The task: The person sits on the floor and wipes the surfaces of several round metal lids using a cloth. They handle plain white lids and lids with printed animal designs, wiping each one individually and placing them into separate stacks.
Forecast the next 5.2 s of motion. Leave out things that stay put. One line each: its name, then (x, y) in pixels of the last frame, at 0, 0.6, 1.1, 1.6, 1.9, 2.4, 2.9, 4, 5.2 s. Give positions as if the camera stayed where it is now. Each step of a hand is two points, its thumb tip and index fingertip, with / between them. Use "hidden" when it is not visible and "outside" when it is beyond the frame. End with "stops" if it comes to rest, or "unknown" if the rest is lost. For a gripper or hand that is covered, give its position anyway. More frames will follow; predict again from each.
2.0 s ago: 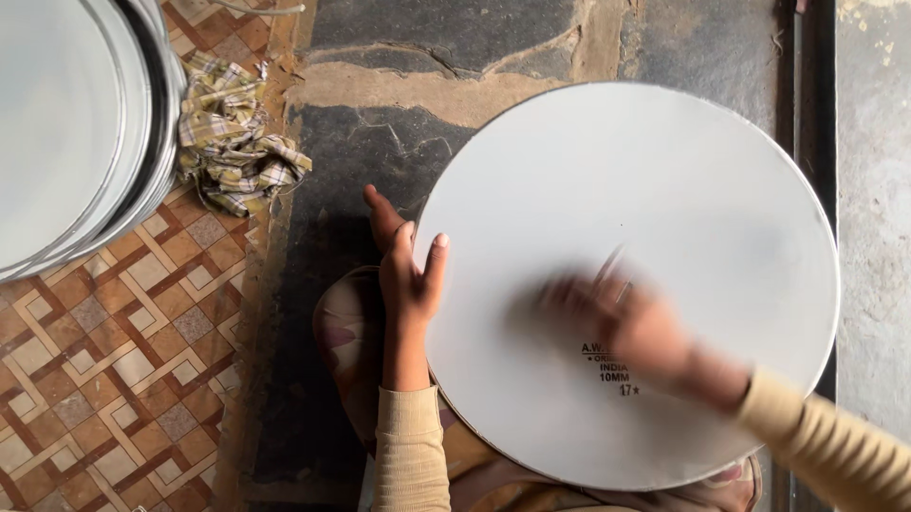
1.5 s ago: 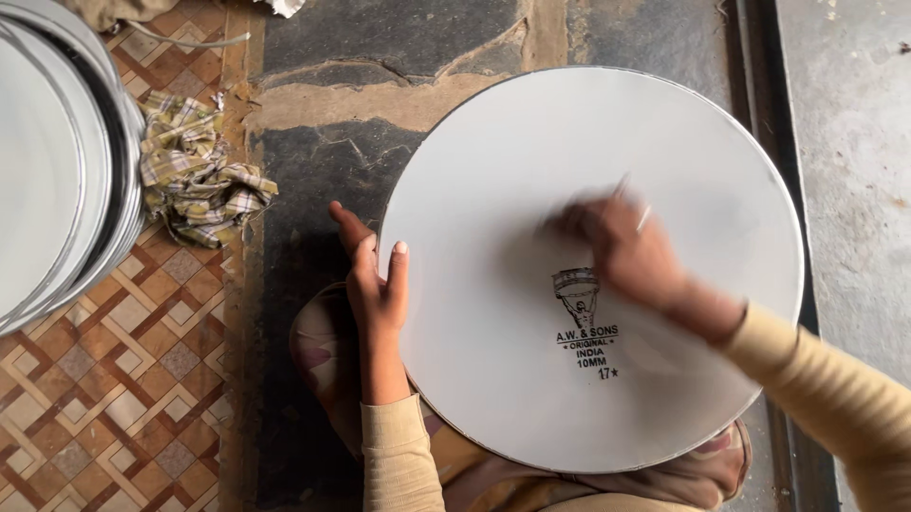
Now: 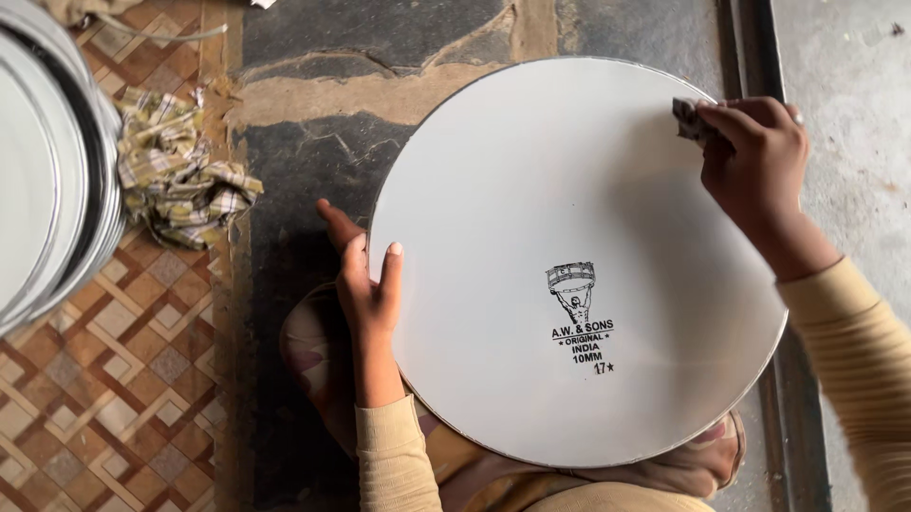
small crumpled wiping cloth: (690, 119) (529, 183) (458, 374) (462, 155) (414, 177) (725, 243) (490, 392) (641, 307) (626, 205)
left hand: (394, 246)/(382, 223) (384, 244)/(370, 222) (376, 233)/(380, 232) (341, 268)/(361, 215) (329, 297)/(374, 230) (326, 277)/(391, 232) (324, 277)/(378, 215) (357, 254)/(378, 230) (382, 249)/(362, 214)
right hand: (699, 142)/(674, 138) (553, 203)/(519, 193) (490, 377)/(453, 370) (480, 174)/(447, 168) (444, 206)/(422, 191) (742, 255)/(734, 240) (499, 433)/(464, 422) (663, 325)/(643, 304) (647, 236)/(621, 228)

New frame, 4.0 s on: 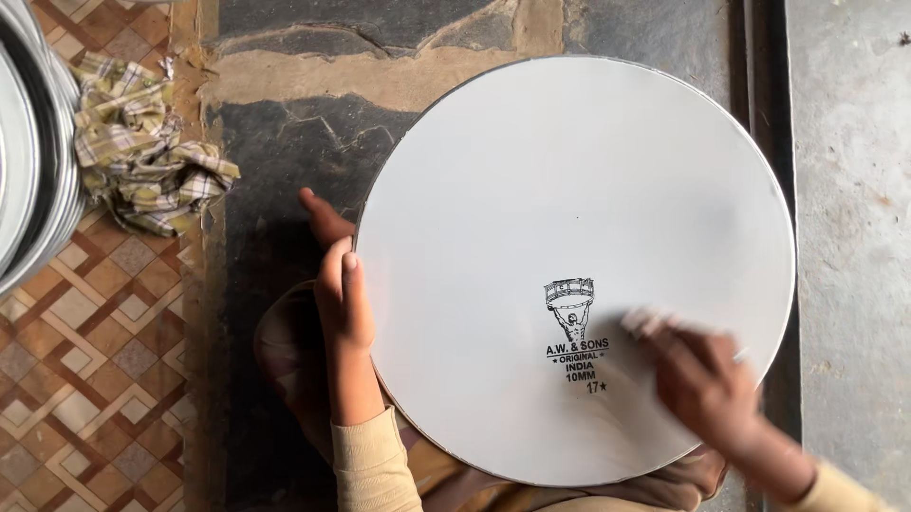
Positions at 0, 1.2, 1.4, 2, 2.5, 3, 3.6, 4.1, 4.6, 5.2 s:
large white lid with black logo: (575, 270) (622, 310) (602, 333) (618, 319) (577, 310) outside outside outside outside outside
small crumpled wiping cloth: (641, 326) (630, 220) (592, 305) (481, 206) (544, 400) (583, 336) (580, 311) (578, 295) hidden hidden
left hand: (349, 261)/(372, 235) (376, 257)/(356, 217) (361, 263)/(325, 215) (387, 268)/(385, 258) (320, 301)/(332, 299) (42, 429)/(58, 400) (61, 302)/(78, 296) (56, 273)/(42, 276) outside outside
right hand: (662, 346)/(643, 324) (650, 254)/(624, 244) (603, 328)/(582, 301) (507, 231)/(476, 213) (584, 414)/(555, 401) (606, 351)/(593, 331) (602, 331)/(590, 306) (583, 300)/(577, 275) (377, 154)/(376, 170) (425, 167)/(427, 173)

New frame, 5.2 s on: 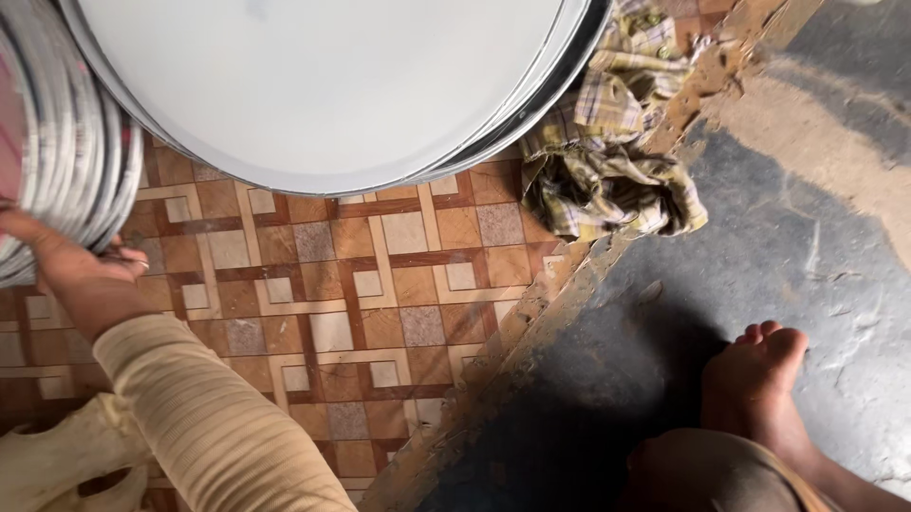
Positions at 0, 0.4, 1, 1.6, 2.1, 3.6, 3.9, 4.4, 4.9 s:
pink tiger-print lid: (6, 135) (50, 195) (174, 437) (256, 412) (284, 454) outside outside outside outside
stack of printed lids with leopard design: (50, 149) (97, 221) outside (302, 435) (326, 466) (337, 445) stops
left hand: outside/(54, 236) (117, 280)/(172, 294) (238, 464)/(253, 501) (344, 476)/(335, 481) outside outside outside outside outside
right hand: (770, 338)/(760, 341) (796, 347)/(775, 353) outside outside outside outside outside outside outside

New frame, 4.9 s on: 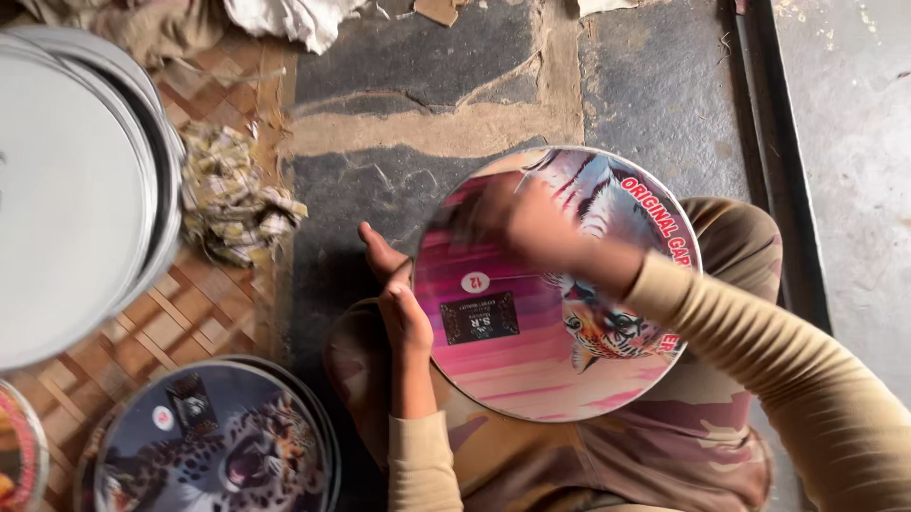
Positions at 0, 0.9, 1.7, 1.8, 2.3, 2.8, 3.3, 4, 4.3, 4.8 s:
small crumpled wiping cloth: (474, 216) (625, 231) (556, 302) (480, 388) (473, 303) (557, 116) (674, 323) (439, 294) (499, 166) (550, 259)
pink tiger-print lid: (557, 283) (553, 280) (571, 282) (570, 277) (567, 286) (566, 281) (568, 280) (581, 290) (554, 275) (564, 267)
left hand: (397, 293)/(406, 246) (432, 279)/(430, 264) (437, 272)/(426, 254) (440, 268)/(429, 258) (431, 280)/(439, 261) (437, 282)/(436, 259) (427, 278)/(423, 251) (412, 322)/(433, 250) (464, 317)/(389, 236) (463, 268)/(427, 255)
right hand: (501, 246)/(482, 234) (651, 268)/(644, 254) (574, 316)/(557, 296) (536, 399)/(499, 377) (495, 302)/(477, 286) (564, 147)/(563, 124) (691, 341)/(688, 327) (468, 315)/(443, 298) (507, 199)/(500, 180) (598, 301)/(581, 288)

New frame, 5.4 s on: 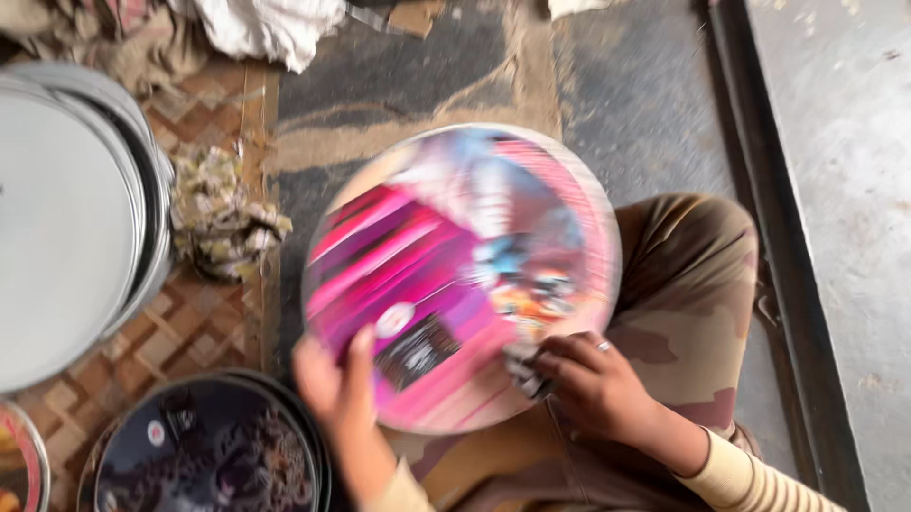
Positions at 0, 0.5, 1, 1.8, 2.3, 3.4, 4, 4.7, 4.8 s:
small crumpled wiping cloth: (527, 367) (741, 311) (735, 367) (486, 399) (495, 178) (440, 207) (640, 313) (428, 350) (426, 328)
pink tiger-print lid: (463, 277) (602, 266) (600, 269) (556, 270) (549, 274) (542, 272) (540, 268) (562, 275) (552, 271)
left hand: (370, 335)/(344, 329) (621, 399)/(625, 368) (455, 254)/(428, 232) (414, 241)/(411, 233) (406, 235)/(414, 261) (394, 248)/(425, 234) (414, 238)/(422, 247) (408, 242)/(421, 217) (378, 249)/(422, 218)
right hand: (565, 382)/(544, 359) (729, 306)/(701, 259) (706, 371)/(703, 341) (507, 404)/(474, 387) (518, 182)/(504, 168) (461, 211)/(444, 200) (670, 329)/(659, 310) (447, 353)/(435, 340) (435, 318)/(421, 308)

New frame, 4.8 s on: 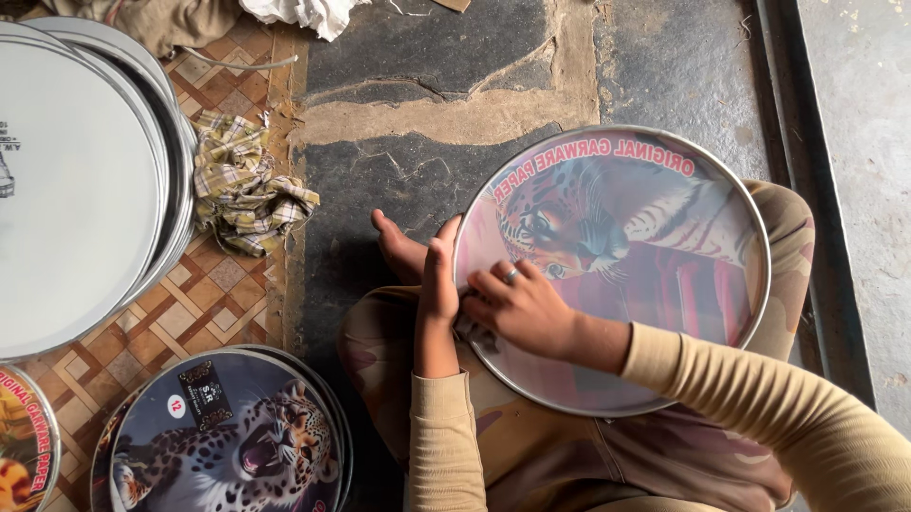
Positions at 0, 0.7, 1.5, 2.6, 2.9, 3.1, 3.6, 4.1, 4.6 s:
small crumpled wiping cloth: (478, 327) (696, 198) (583, 422) (602, 363) (594, 267) (565, 287) (573, 281) (558, 284) (567, 294)
pink tiger-print lid: (612, 270) (612, 259) (616, 268) (619, 255) (606, 258) (465, 126) (382, 112) (320, 100) (331, 100)
left hand: (434, 244)/(470, 213) (471, 235)/(479, 226) (477, 230)/(470, 250) (485, 222)/(466, 243) (447, 225)/(444, 232) (354, 196)/(360, 202) (447, 151)/(446, 146) (390, 170)/(377, 161) (317, 425)/(259, 450)
right hand: (487, 316)/(472, 306) (712, 206)/(721, 184) (596, 428)/(580, 406) (625, 365)/(601, 346) (618, 276)/(610, 250) (592, 307)/(579, 279) (592, 298)/(581, 265) (576, 299)/(569, 266) (583, 309)/(570, 275)

